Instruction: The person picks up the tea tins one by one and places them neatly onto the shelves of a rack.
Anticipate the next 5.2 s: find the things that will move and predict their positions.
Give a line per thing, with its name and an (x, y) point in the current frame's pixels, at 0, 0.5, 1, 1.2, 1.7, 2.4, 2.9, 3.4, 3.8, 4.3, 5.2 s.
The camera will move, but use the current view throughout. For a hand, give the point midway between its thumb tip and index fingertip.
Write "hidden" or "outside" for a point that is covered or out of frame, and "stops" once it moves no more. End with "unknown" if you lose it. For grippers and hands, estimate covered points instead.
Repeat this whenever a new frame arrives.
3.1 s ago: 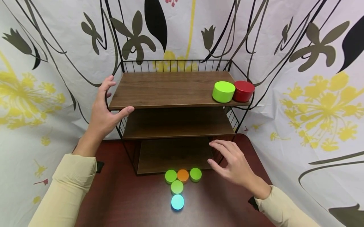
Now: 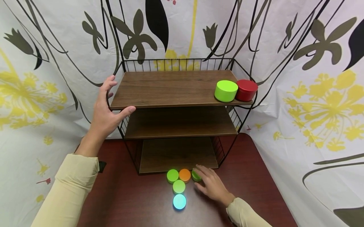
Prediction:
green round tea tin: (197, 174) (197, 174) (197, 174) (197, 174) (197, 174) (197, 174) (197, 175) (194, 175) (191, 175) (187, 173) (188, 164)
right hand: (197, 176) (197, 176) (198, 176) (197, 177) (197, 177) (198, 177) (198, 178) (195, 178) (192, 178) (188, 177) (188, 169)

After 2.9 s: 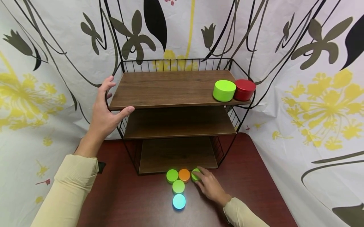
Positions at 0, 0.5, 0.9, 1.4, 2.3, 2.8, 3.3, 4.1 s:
green round tea tin: (196, 175) (194, 175) (191, 175) (187, 172) (187, 164) (188, 156) (190, 147) (194, 133)
right hand: (197, 177) (195, 178) (192, 178) (187, 176) (187, 168) (188, 162) (191, 152) (194, 139)

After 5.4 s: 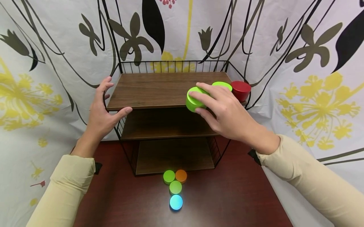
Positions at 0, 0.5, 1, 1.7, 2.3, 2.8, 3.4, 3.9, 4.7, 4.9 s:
green round tea tin: (197, 99) (199, 94) stops
right hand: (196, 103) (198, 96) (199, 95) (200, 92) (200, 92) (200, 91) (202, 92) (208, 101) (203, 124) (202, 129)

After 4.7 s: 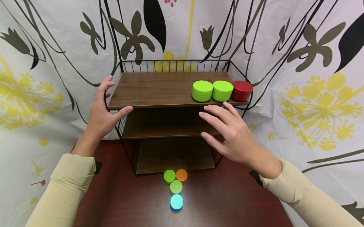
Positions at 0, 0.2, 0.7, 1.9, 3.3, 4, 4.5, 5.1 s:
right hand: (204, 124) (203, 129) (198, 142) (183, 170) (177, 191) (175, 203) (175, 204) (175, 207)

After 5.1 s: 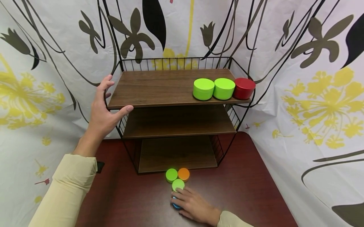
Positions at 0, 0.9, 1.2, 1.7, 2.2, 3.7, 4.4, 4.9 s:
blue round tea tin: (178, 202) (177, 204) (175, 207) (176, 206) (175, 202) (174, 183) (173, 167) (172, 157)
right hand: (177, 207) (176, 209) (174, 211) (175, 211) (175, 208) (176, 184) (175, 169) (173, 161)

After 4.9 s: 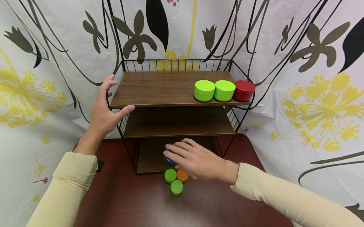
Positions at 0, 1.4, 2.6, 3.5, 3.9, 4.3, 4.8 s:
blue round tea tin: (172, 157) (176, 129) (180, 96) (182, 93) stops
right hand: (173, 160) (177, 132) (179, 97) (182, 93) (182, 92) (180, 92) (178, 108)

